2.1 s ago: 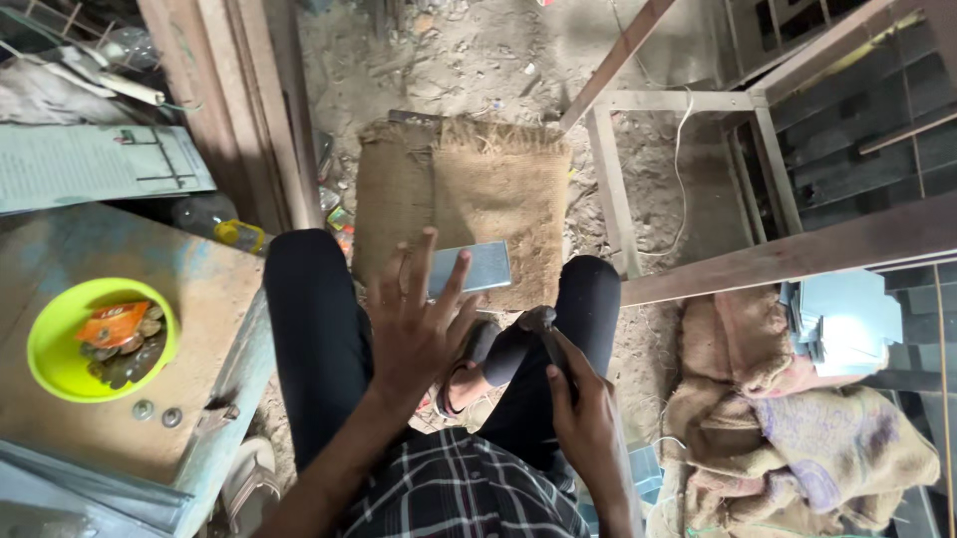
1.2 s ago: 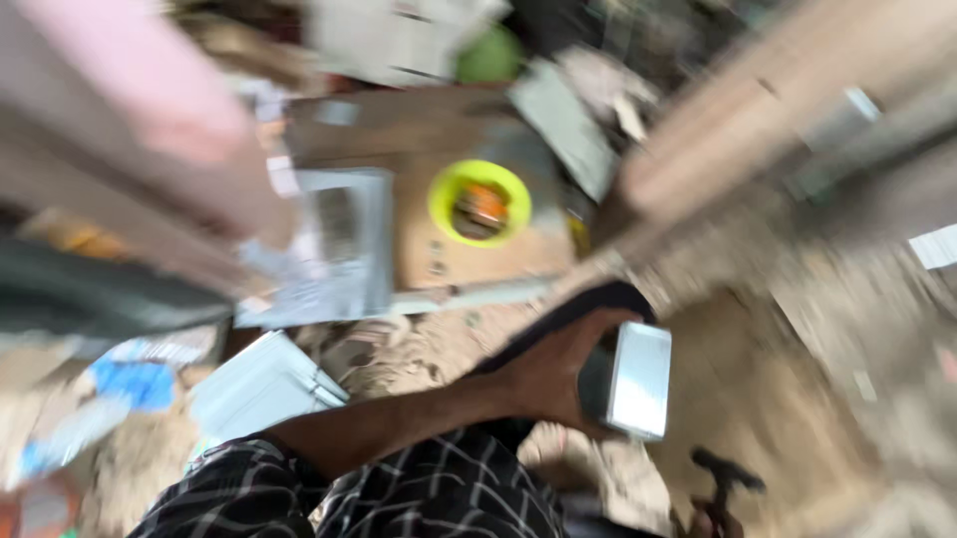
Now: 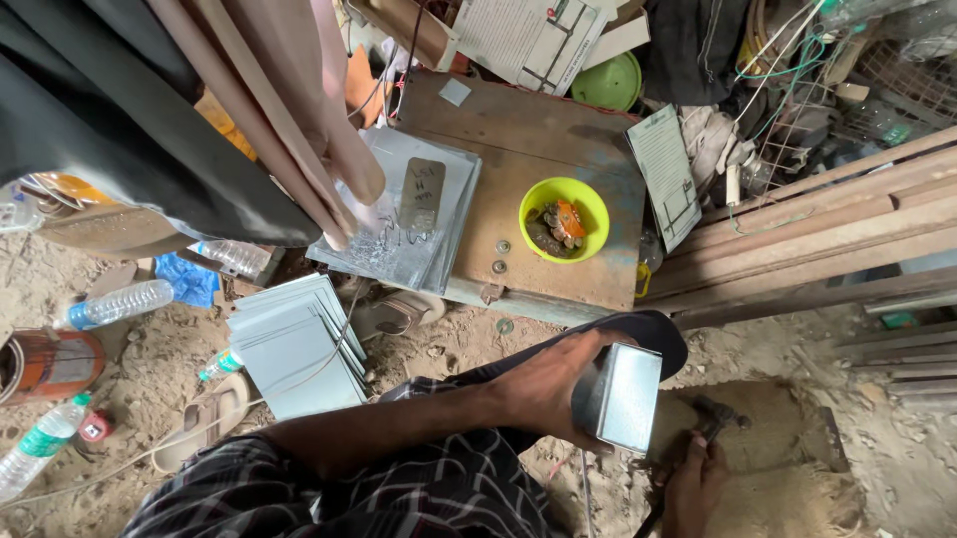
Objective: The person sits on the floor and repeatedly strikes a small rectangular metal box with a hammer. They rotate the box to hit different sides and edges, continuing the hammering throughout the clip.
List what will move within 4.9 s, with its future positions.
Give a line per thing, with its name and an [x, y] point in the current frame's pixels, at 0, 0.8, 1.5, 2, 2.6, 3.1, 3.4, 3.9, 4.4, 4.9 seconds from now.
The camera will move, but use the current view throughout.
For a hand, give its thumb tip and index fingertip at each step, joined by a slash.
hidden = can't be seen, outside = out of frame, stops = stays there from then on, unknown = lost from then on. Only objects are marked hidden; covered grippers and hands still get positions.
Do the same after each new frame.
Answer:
small rectangular metal box: [621, 396] [650, 406] [729, 489] [740, 513] [750, 519] [738, 508] [734, 534] [721, 512] [719, 537] [718, 469]
ball-peen hammer: [703, 441] [714, 431] outside outside outside outside outside outside outside outside
left hand: [603, 456]/[617, 341] [628, 463]/[643, 356] [695, 537]/[747, 426] outside/[759, 473] outside/[768, 476] outside/[758, 466] outside/[765, 493] [669, 535]/[753, 487] outside/[760, 508] [679, 497]/[752, 494]
right hand: [698, 435]/[684, 432] [719, 430]/[702, 425] outside/[696, 535] outside outside outside outside outside outside outside

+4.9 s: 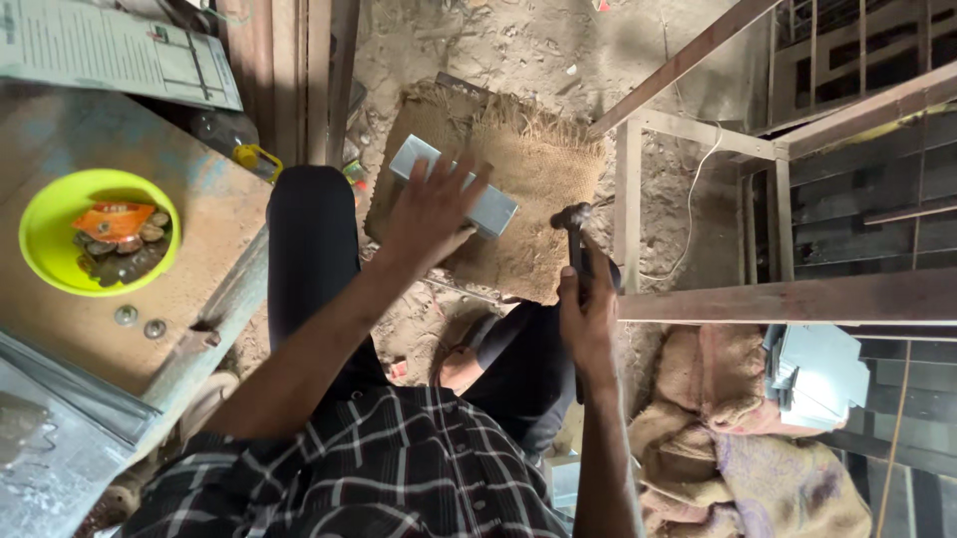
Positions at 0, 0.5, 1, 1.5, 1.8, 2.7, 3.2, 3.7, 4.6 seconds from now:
small rectangular metal box: [453, 187] [470, 212] [470, 207] [470, 212] [471, 213] [471, 199] [469, 242] [490, 190] [484, 191]
ball-peen hammer: [577, 251] [568, 254] [585, 236] [588, 233] [563, 215] [604, 202] [643, 310] [582, 301] [570, 238]
left hand: [465, 232]/[481, 173] [497, 237]/[478, 180] [488, 232]/[481, 184] [487, 233]/[478, 185] [490, 230]/[482, 185] [495, 243]/[482, 184] [486, 297]/[493, 199] [507, 237]/[462, 155] [499, 232]/[454, 161]
right hand: [570, 270]/[581, 241] [578, 269]/[580, 253] [597, 265]/[619, 245] [589, 252]/[587, 254] [573, 227]/[570, 225] [578, 243]/[585, 232] [637, 317]/[611, 328] [579, 323]/[563, 323] [571, 267]/[576, 273]

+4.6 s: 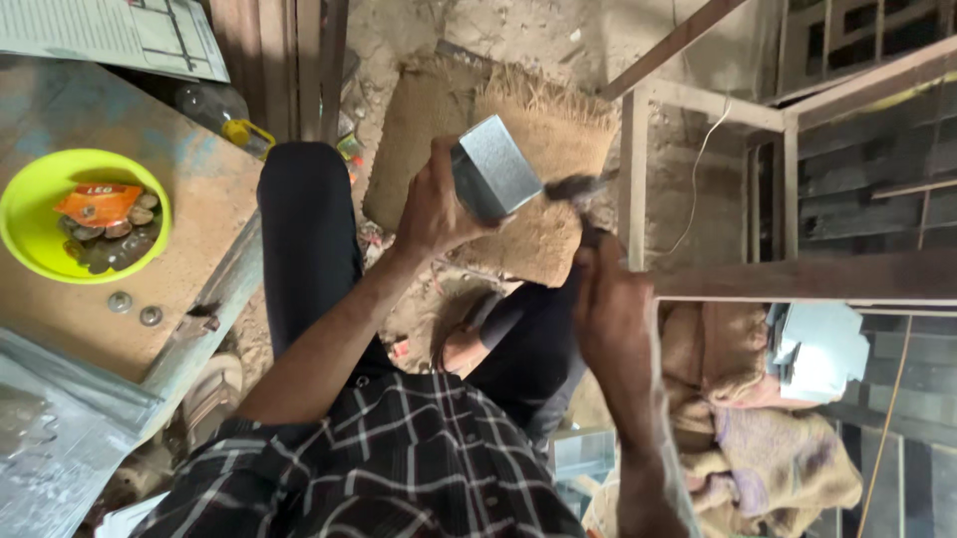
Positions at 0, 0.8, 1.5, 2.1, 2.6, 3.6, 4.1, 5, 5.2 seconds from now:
small rectangular metal box: [493, 170] [488, 160] [489, 160] [484, 177] [482, 163] [481, 169] [478, 175] [478, 171] [475, 180]
ball-peen hammer: [585, 220] [556, 225] [581, 229] [593, 328] [583, 330] [610, 220] [568, 221] [554, 234] [589, 280]
left hand: [508, 213]/[462, 138] [510, 214]/[461, 134] [509, 212]/[460, 136] [501, 178]/[446, 144] [507, 215]/[445, 134] [496, 224]/[439, 141] [496, 218]/[434, 137] [499, 218]/[435, 133] [493, 225]/[463, 143]
right hand: [585, 251]/[591, 256] [561, 245]/[571, 244] [567, 251]/[575, 242] [585, 329]/[568, 342] [582, 336]/[570, 320] [611, 264]/[615, 232] [582, 263]/[576, 224] [554, 272]/[566, 225] [578, 302]/[598, 259]

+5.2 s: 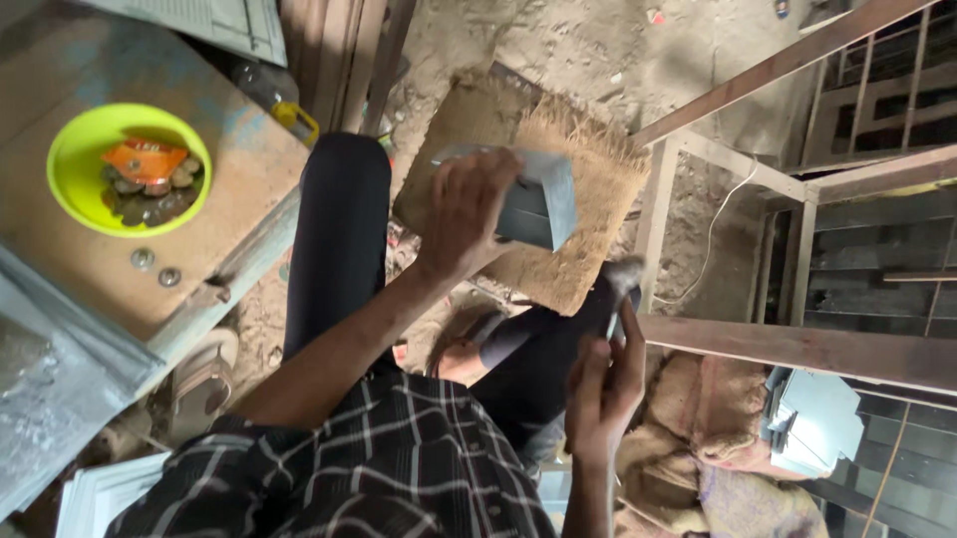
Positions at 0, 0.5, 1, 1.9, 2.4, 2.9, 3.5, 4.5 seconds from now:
small rectangular metal box: [516, 197] [505, 197] [506, 190] [503, 203] [507, 177] [525, 175] [529, 185] [544, 194]
ball-peen hammer: [615, 314] [604, 292] [601, 232] [687, 298] [574, 327] [684, 271] [753, 285] [678, 317]
left hand: [523, 244]/[513, 160] [501, 215]/[523, 173] [501, 196]/[522, 171] [503, 201]/[522, 173] [521, 175]/[520, 135] [540, 164]/[554, 127] [536, 175]/[541, 159] [545, 178]/[562, 156]
right hand: [601, 333]/[627, 294] [607, 314]/[611, 302] [644, 264]/[662, 248] [641, 292]/[664, 280] [566, 336]/[563, 340] [663, 298]/[647, 274] [689, 290]/[701, 279] [613, 314]/[611, 312]

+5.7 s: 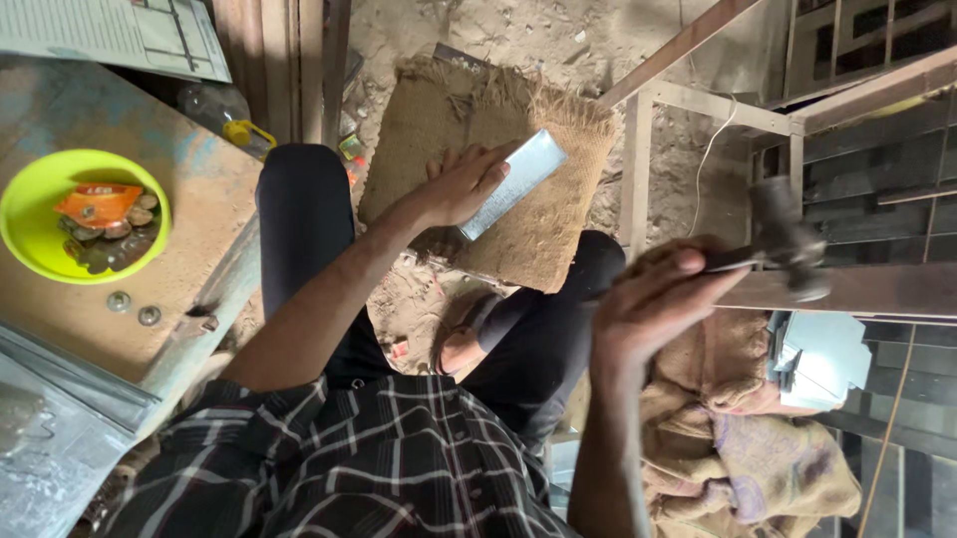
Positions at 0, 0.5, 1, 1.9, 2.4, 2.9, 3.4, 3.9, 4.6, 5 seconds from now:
small rectangular metal box: [508, 185] [513, 197] [541, 207] [497, 168] [500, 164] [500, 164] [517, 175] [460, 203] [456, 204] [457, 196]
ball-peen hammer: [748, 254] [640, 265] [594, 280] [569, 230] [649, 273] [540, 240] [590, 309] [577, 288] [550, 191] [538, 202]
left hand: [503, 172]/[515, 147] [519, 182]/[519, 150] [549, 239]/[528, 142] [521, 205]/[461, 131] [520, 208]/[462, 132] [519, 208]/[457, 131] [530, 232]/[479, 126] [500, 225]/[477, 181] [473, 197]/[474, 173] [473, 191]/[473, 170]
right hand: [672, 250]/[661, 243] [631, 272]/[611, 282] [602, 287]/[578, 293] [566, 255]/[566, 253] [622, 267]/[594, 268] [542, 255]/[551, 254] [589, 313]/[570, 328] [576, 298]/[564, 303] [558, 202]/[558, 206] [540, 223]/[549, 225]

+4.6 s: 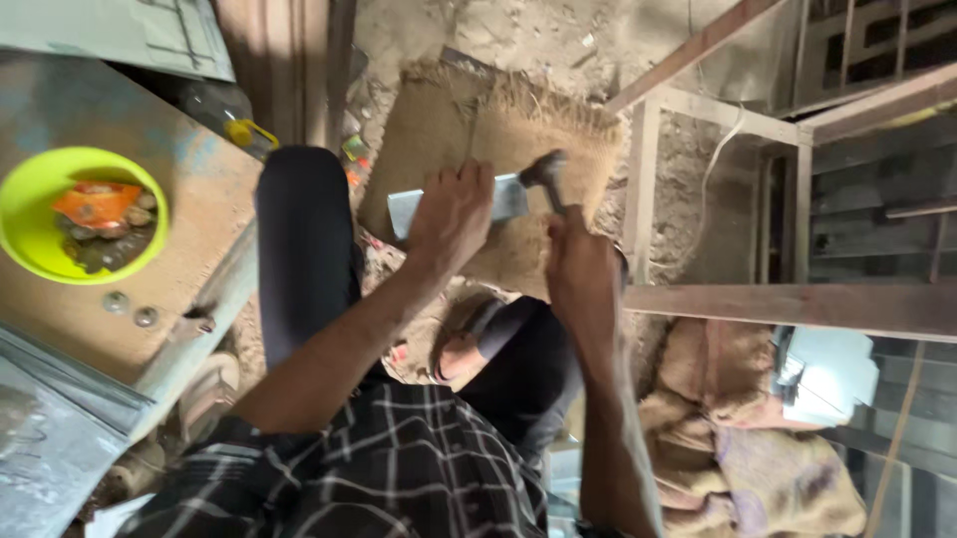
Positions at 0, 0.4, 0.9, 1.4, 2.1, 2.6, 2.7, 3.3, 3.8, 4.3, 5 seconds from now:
small rectangular metal box: [458, 205] [458, 197] [460, 200] [476, 182] [466, 202] [473, 195] [472, 196] [474, 189] [462, 155] stops
ball-peen hammer: [555, 197] [542, 207] [623, 224] [561, 278] [512, 254] [582, 281] [480, 241] [522, 288] [518, 267] [518, 242] [606, 287]
left hand: [475, 198]/[477, 174] [475, 192]/[476, 170] [478, 193]/[479, 175] [499, 196]/[493, 141] [461, 195]/[456, 181] [446, 153]/[450, 168] [447, 152]/[450, 166] [479, 207]/[471, 156] [472, 146]/[456, 94] [469, 143]/[455, 94] [467, 140]/[453, 96]
right hand: [563, 209]/[562, 212] [543, 229]/[552, 231] [593, 248]/[592, 244] [549, 299]/[558, 285] [502, 274]/[510, 260] [528, 282]/[526, 275] [496, 277]/[501, 264] [516, 307]/[515, 297] [515, 281]/[511, 279] [506, 264]/[507, 254] [549, 285]/[539, 285]

